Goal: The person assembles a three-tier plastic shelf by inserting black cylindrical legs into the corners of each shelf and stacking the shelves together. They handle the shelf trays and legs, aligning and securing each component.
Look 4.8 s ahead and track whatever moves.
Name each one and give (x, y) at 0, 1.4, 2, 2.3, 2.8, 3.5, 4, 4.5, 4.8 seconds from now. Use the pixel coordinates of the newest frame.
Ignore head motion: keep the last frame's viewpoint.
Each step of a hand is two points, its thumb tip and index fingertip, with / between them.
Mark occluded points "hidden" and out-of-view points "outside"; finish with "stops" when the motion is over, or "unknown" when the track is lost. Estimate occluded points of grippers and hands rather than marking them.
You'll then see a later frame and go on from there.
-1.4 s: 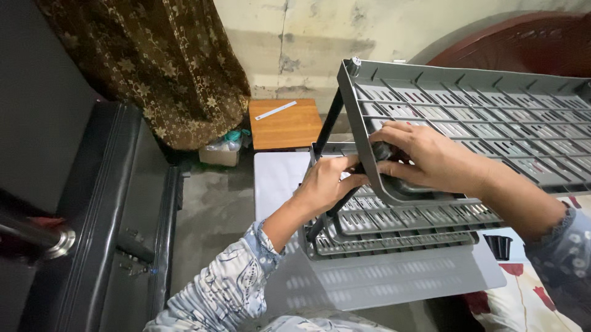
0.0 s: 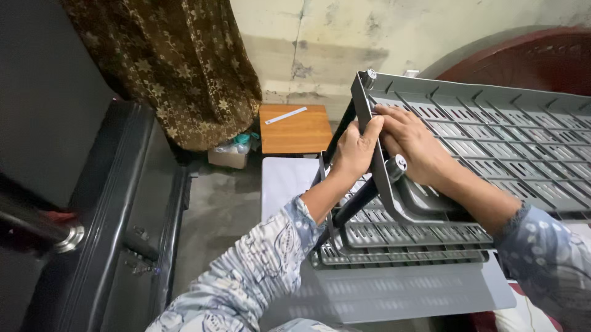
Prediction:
left hand: (380, 118)/(372, 119) (360, 100)/(353, 101) (362, 98)/(357, 101) (364, 96)/(348, 93) (374, 148)/(378, 180) (366, 139)/(361, 142) (436, 198)/(435, 173) (474, 241)/(503, 203) (486, 245)/(515, 190)
right hand: (387, 140)/(374, 120) (356, 92)/(350, 77) (349, 67)/(346, 78) (364, 77)/(369, 57) (370, 140)/(367, 124) (379, 116)/(377, 108) (448, 177)/(449, 168) (474, 217)/(487, 191) (488, 223)/(498, 197)

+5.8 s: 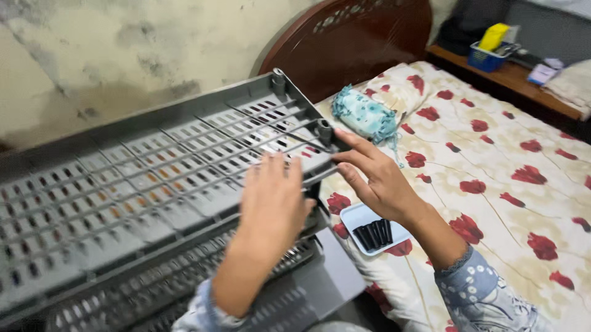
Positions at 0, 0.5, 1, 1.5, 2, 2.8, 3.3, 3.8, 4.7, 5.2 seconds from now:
black cylindrical plastic leg: (387, 231) (387, 231) (387, 231) (381, 236) (385, 239) (379, 176) (367, 119) (341, 126) stops
left hand: (313, 202)/(295, 156) (425, 210)/(421, 191) (405, 251)/(396, 240) (401, 247)/(392, 238) (402, 243)/(395, 236) (448, 182)/(443, 168) (355, 204)/(324, 167) (331, 197)/(313, 162) (320, 190)/(311, 165) (375, 195)/(338, 162)
right hand: (343, 169)/(336, 159) (388, 187)/(381, 187) (399, 235)/(397, 235) (378, 238)/(385, 235) (378, 239)/(387, 241) (375, 183)/(375, 166) (359, 133)/(364, 84) (323, 126)/(332, 97) (317, 125)/(319, 104) (369, 100)/(354, 77)

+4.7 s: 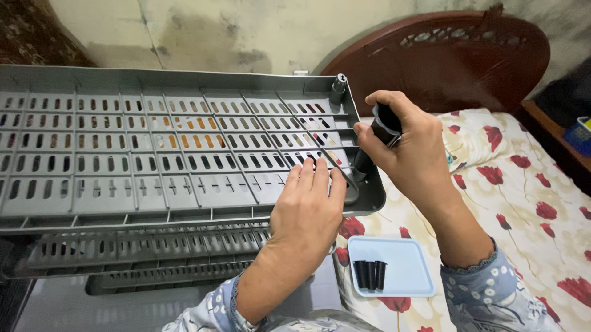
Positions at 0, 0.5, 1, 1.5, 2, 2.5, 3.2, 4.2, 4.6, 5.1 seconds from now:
black cylindrical plastic leg: (380, 275) (380, 275) (380, 275) (380, 275) (372, 279) (375, 274) (422, 195) (384, 54) (361, 49) (348, 62)
left hand: (330, 203)/(332, 170) (390, 243)/(362, 182) (406, 274)/(401, 262) (381, 295)/(374, 287) (386, 307)/(378, 298) (395, 307)/(387, 297) (506, 239)/(505, 216) (316, 113)/(306, 105) (332, 125)/(316, 104) (331, 121)/(323, 104)
right hand: (359, 126)/(372, 102) (440, 120)/(433, 86) (396, 216)/(395, 206) (380, 280)/(379, 276) (370, 275)/(369, 267) (370, 266)/(375, 268) (419, 188)/(424, 192) (373, 44)/(387, 39) (351, 43)/(363, 15) (332, 33)/(340, 35)

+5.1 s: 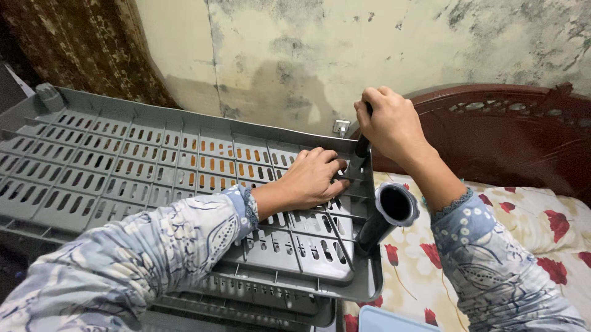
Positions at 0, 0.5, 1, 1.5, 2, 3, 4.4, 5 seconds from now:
black cylindrical plastic leg: (364, 136) (363, 140) (378, 146) stops
left hand: (346, 185)/(342, 166) (344, 188)/(343, 167) (342, 185)/(340, 162) outside/(534, 326) outside outside outside outside
right hand: (356, 103)/(365, 105) (355, 106)/(364, 107) (340, 118)/(360, 85) (403, 179)/(421, 143) (398, 303)/(400, 290) outside outside outside

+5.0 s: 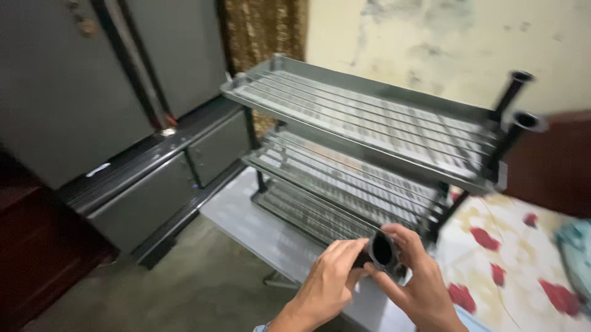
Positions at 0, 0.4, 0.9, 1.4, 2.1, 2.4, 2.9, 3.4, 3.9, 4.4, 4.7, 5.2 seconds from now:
black cylindrical plastic leg: (374, 252) (302, 167) (267, 100) (259, 42) (255, 40) (252, 45) (253, 49) (253, 51) (260, 53) (252, 35) stops
left hand: (364, 272)/(367, 243) (296, 187)/(301, 158) (268, 125)/(272, 100) (245, 80)/(251, 74) (255, 83)/(258, 93) (254, 83)/(257, 93) (247, 82)/(251, 93) (242, 80)/(245, 92) (256, 88)/(260, 98) (254, 83)/(260, 85) (255, 103)/(267, 95) (302, 169)/(315, 153)
right hand: (369, 269)/(384, 229) (304, 192)/(316, 154) (277, 130)/(285, 98) (277, 67)/(288, 49) (270, 46)/(278, 37) (263, 47)/(272, 43) (262, 43)/(270, 42) (256, 39)/(266, 43) (252, 42)/(266, 31) (254, 79)/(268, 58) (265, 104)/(274, 95) (318, 170)/(327, 157)

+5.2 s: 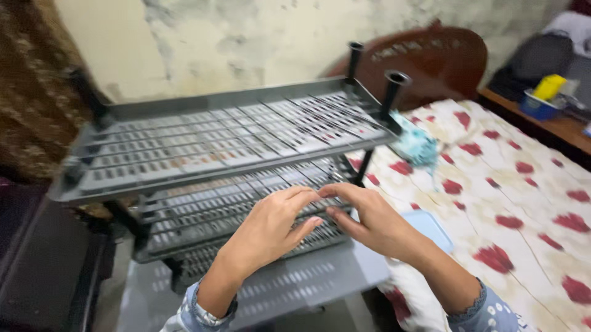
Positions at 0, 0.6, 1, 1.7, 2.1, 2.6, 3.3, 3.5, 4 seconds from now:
black cylindrical plastic leg: hidden (396, 252) (396, 252) (396, 252) (394, 261) (399, 264) (429, 224) (428, 234) (371, 286)
left hand: (320, 222)/(317, 199) (451, 246)/(453, 223) (450, 265)/(450, 241) (442, 248)/(435, 237) (446, 249)/(436, 242) (440, 248)/(429, 243) (433, 225)/(416, 214) (436, 237)/(424, 228) (373, 297)/(354, 275)
right hand: (329, 212)/(322, 194) (455, 234)/(447, 225) (448, 257)/(444, 252) (405, 266)/(402, 263) (391, 263)/(387, 259) (393, 265)/(394, 263) (420, 215)/(427, 212) (426, 229)/(427, 223) (379, 306)/(353, 262)

